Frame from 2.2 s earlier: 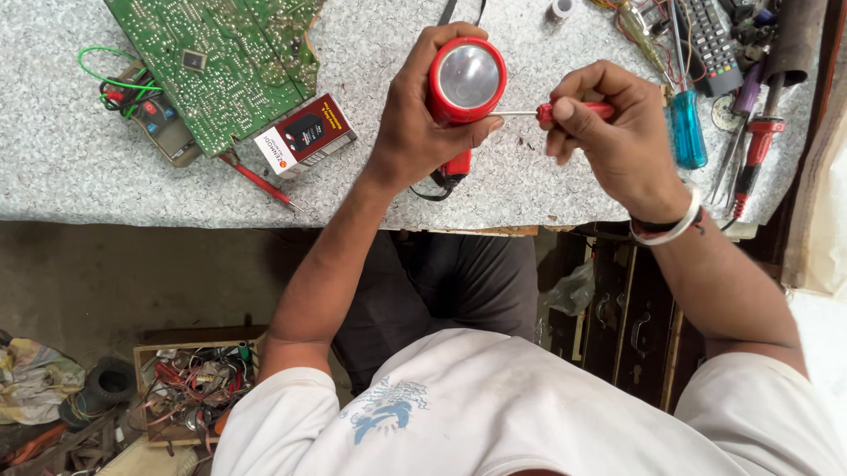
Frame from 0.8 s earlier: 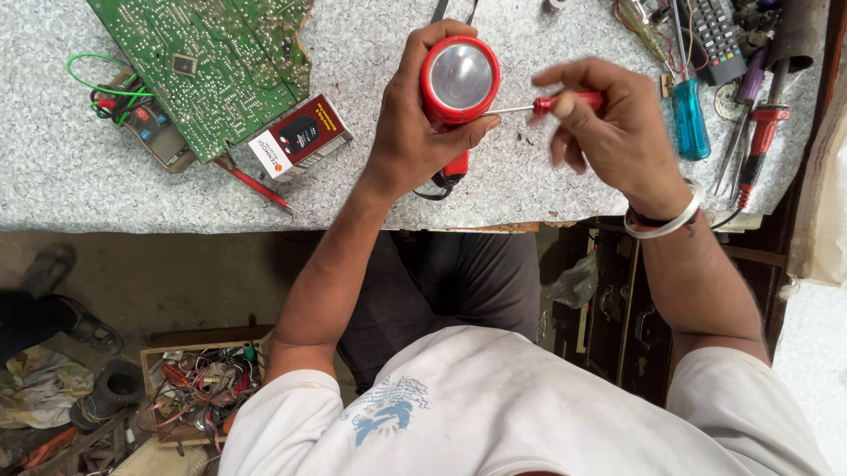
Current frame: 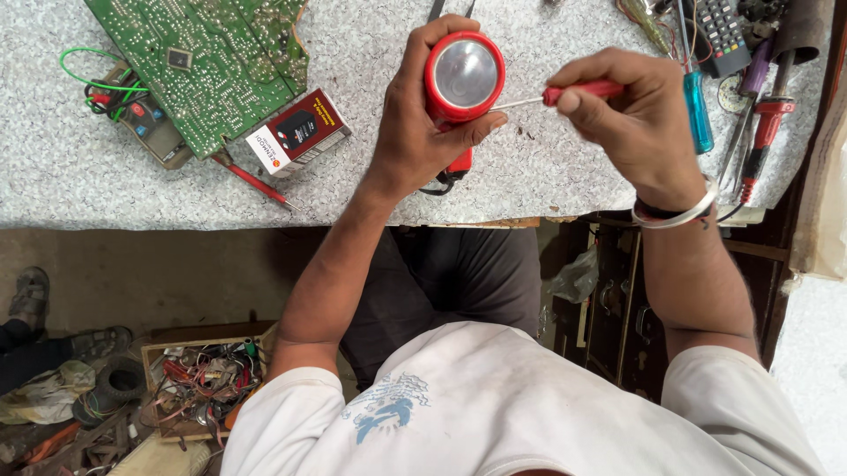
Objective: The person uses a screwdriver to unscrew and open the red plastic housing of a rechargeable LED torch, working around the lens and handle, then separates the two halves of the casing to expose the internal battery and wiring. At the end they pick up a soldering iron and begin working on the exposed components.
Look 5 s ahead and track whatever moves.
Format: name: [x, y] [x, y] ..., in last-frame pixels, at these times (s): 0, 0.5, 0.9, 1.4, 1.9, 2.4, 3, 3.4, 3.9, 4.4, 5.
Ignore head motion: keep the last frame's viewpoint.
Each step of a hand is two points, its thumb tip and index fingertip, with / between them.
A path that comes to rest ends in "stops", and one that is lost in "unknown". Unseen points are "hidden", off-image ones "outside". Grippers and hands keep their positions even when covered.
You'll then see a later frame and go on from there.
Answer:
red LED torch with black strap: [461, 95] [458, 93] [460, 93] [458, 91] [460, 91] [461, 90] [417, 99] [419, 98] [449, 106] [470, 108] [443, 99]
red-handled screwdriver: [561, 95] [556, 96] [558, 99] [557, 94] [559, 93] [561, 92] [570, 63] [520, 62] [564, 90] [578, 103] [539, 104]
left hand: [509, 127]/[466, 40] [505, 132]/[462, 36] [508, 129]/[463, 35] [507, 125]/[464, 35] [508, 124]/[461, 35] [507, 126]/[462, 27] [440, 113]/[411, 32] [441, 114]/[417, 31] [480, 134]/[479, 59] [490, 126]/[489, 53] [447, 128]/[445, 48]
right hand: [560, 89]/[555, 93] [568, 88]/[557, 86] [564, 84]/[553, 102] [565, 105]/[558, 84] [562, 104]/[556, 84] [559, 96]/[554, 83] [574, 64]/[585, 64] [516, 67]/[515, 54] [561, 94]/[547, 81] [586, 96]/[559, 95] [540, 98]/[525, 90]

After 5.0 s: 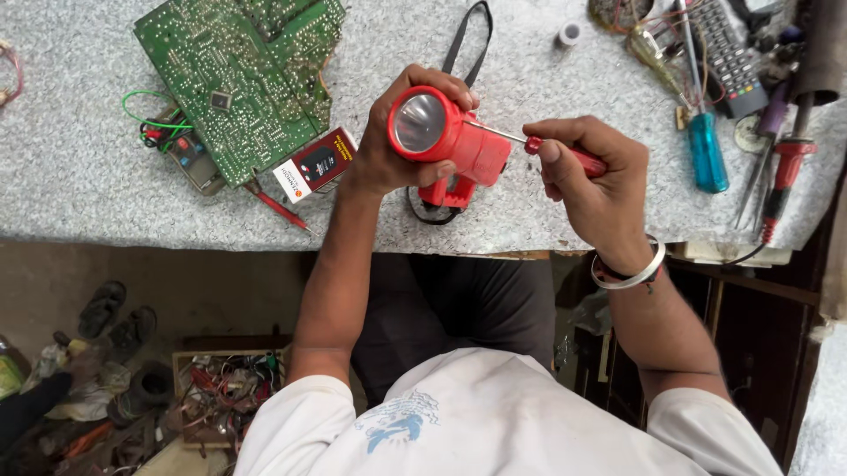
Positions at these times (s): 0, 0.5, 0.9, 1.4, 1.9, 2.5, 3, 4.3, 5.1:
red LED torch with black strap: [450, 143] [454, 149] [493, 167] [483, 164] [477, 165] [475, 166] [457, 132] [447, 140] [450, 140]
red-handled screwdriver: [543, 148] [567, 141] [576, 151] [585, 165] [579, 161] [565, 162] [529, 128] [543, 132] [548, 126]
left hand: [454, 169]/[452, 97] [484, 177]/[480, 110] [513, 198]/[524, 132] [514, 187]/[518, 125] [503, 181]/[504, 127] [499, 186]/[501, 132] [478, 155]/[483, 102] [470, 155]/[474, 100] [477, 158]/[479, 98]
right hand: [543, 143]/[530, 135] [569, 133]/[558, 126] [582, 146]/[563, 141] [592, 162]/[568, 160] [582, 159]/[559, 162] [571, 157]/[547, 200] [516, 139]/[517, 167] [545, 134]/[517, 125] [555, 120]/[520, 119]

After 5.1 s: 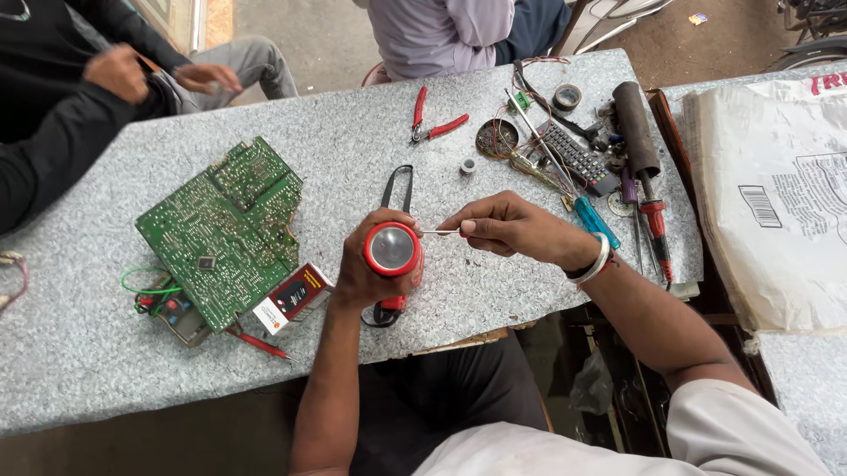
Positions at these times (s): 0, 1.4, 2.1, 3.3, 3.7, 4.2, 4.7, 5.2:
red LED torch with black strap: [393, 257] [406, 246] [411, 245] [412, 252] [402, 251] [409, 244] [405, 246] [416, 229]
red-handled screwdriver: [462, 231] [467, 231] [479, 228] [483, 226] [479, 236] [468, 217] [468, 220] [471, 193]
left hand: [417, 266]/[407, 223] [430, 266]/[428, 220] [440, 266]/[433, 218] [440, 268]/[429, 217] [430, 258]/[417, 219] [438, 255]/[411, 211] [439, 257]/[410, 212] [411, 261]/[371, 223]
right hand: [464, 226]/[442, 231] [470, 232]/[451, 247] [472, 236]/[451, 227] [478, 237]/[477, 229] [468, 240]/[466, 232] [460, 218]/[459, 215] [460, 234]/[465, 215] [450, 203]/[460, 183]

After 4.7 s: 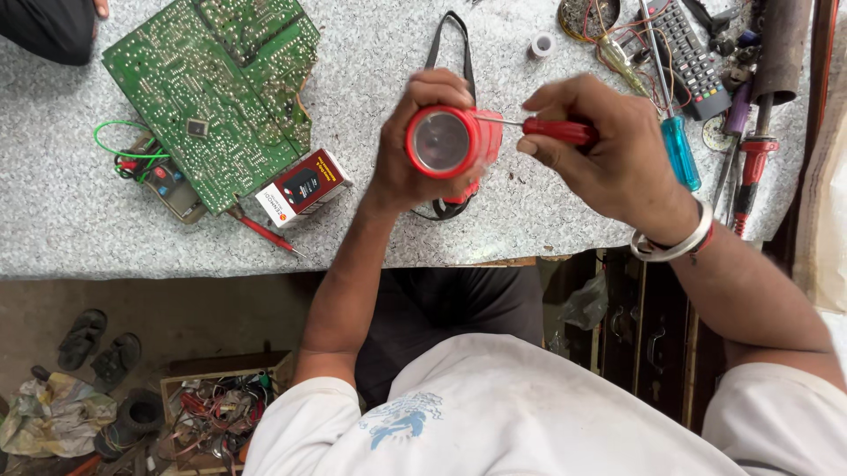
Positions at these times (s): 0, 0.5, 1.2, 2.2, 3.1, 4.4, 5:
red LED torch with black strap: [450, 147] [462, 123] [473, 131] [480, 105] [493, 94] [444, 156] [442, 160]
red-handled screwdriver: [540, 127] [553, 87] [435, 171] [415, 149] hidden hidden hidden
left hand: [488, 168]/[466, 102] [449, 163]/[406, 106] [446, 194]/[414, 141] [442, 179]/[410, 128] [440, 177]/[405, 131] [439, 179]/[400, 132] [428, 184]/[393, 138]
right hand: [524, 143]/[537, 118] [519, 98]/[542, 70] [436, 181]/[432, 137] [445, 156]/[447, 148] [397, 153]/[419, 113] [393, 121]/[412, 106] [390, 128]/[415, 111]

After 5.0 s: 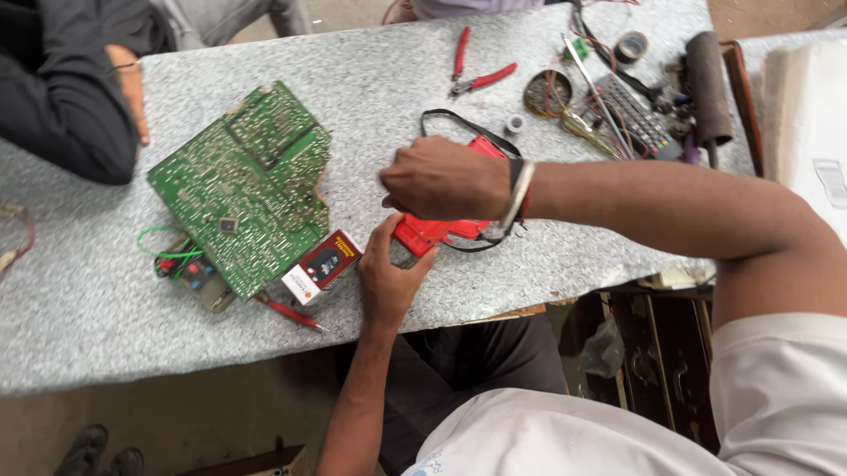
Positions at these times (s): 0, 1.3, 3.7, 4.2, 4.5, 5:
red LED torch with black strap: [443, 227] [455, 197] [480, 191] [487, 195] [486, 194] [474, 209]
red-handled cutting pliers: [472, 73] hidden hidden hidden [588, 127] [518, 215]
left hand: [434, 251]/[399, 214] [410, 217]/[411, 208] [463, 185]/[451, 168] [479, 216]/[455, 190] [480, 216]/[451, 199] [487, 251]/[464, 245]

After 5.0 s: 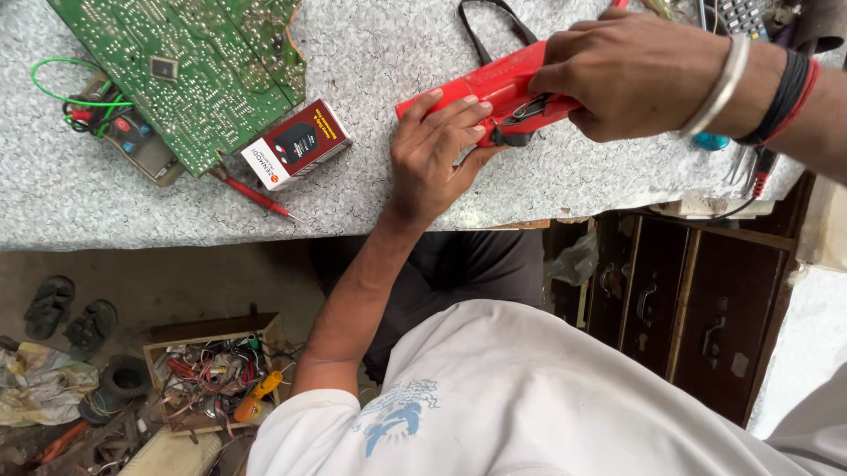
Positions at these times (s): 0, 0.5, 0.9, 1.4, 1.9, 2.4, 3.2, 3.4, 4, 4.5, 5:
red LED torch with black strap: [496, 90] [490, 100] [493, 101] [497, 83] [489, 86] [489, 58] [483, 48] [485, 49] [440, 62] [445, 83] [448, 81]
red-handled cutting pliers: [543, 106] [531, 129] [530, 128] [524, 135] [524, 124] [546, 73] [514, 81] [512, 100] [621, 40] [576, 92] [567, 102]
left hand: [500, 147]/[475, 136] [501, 158]/[480, 146] [503, 158]/[482, 127] [504, 146]/[479, 94] [500, 123]/[469, 71] [499, 71]/[465, 29] [484, 73]/[467, 21] [500, 68]/[468, 24] [530, 68]/[487, 9] [525, 128]/[500, 92] [530, 128]/[502, 90]
right hand: [571, 102]/[540, 89] [572, 119]/[578, 116] [569, 130]/[571, 118] [556, 147]/[541, 107] [544, 100]/[540, 83] [511, 87]/[545, 57] [512, 90]/[509, 65] [524, 106]/[509, 82] [599, 72]/[585, 58] [595, 115]/[586, 99] [595, 111]/[600, 90]

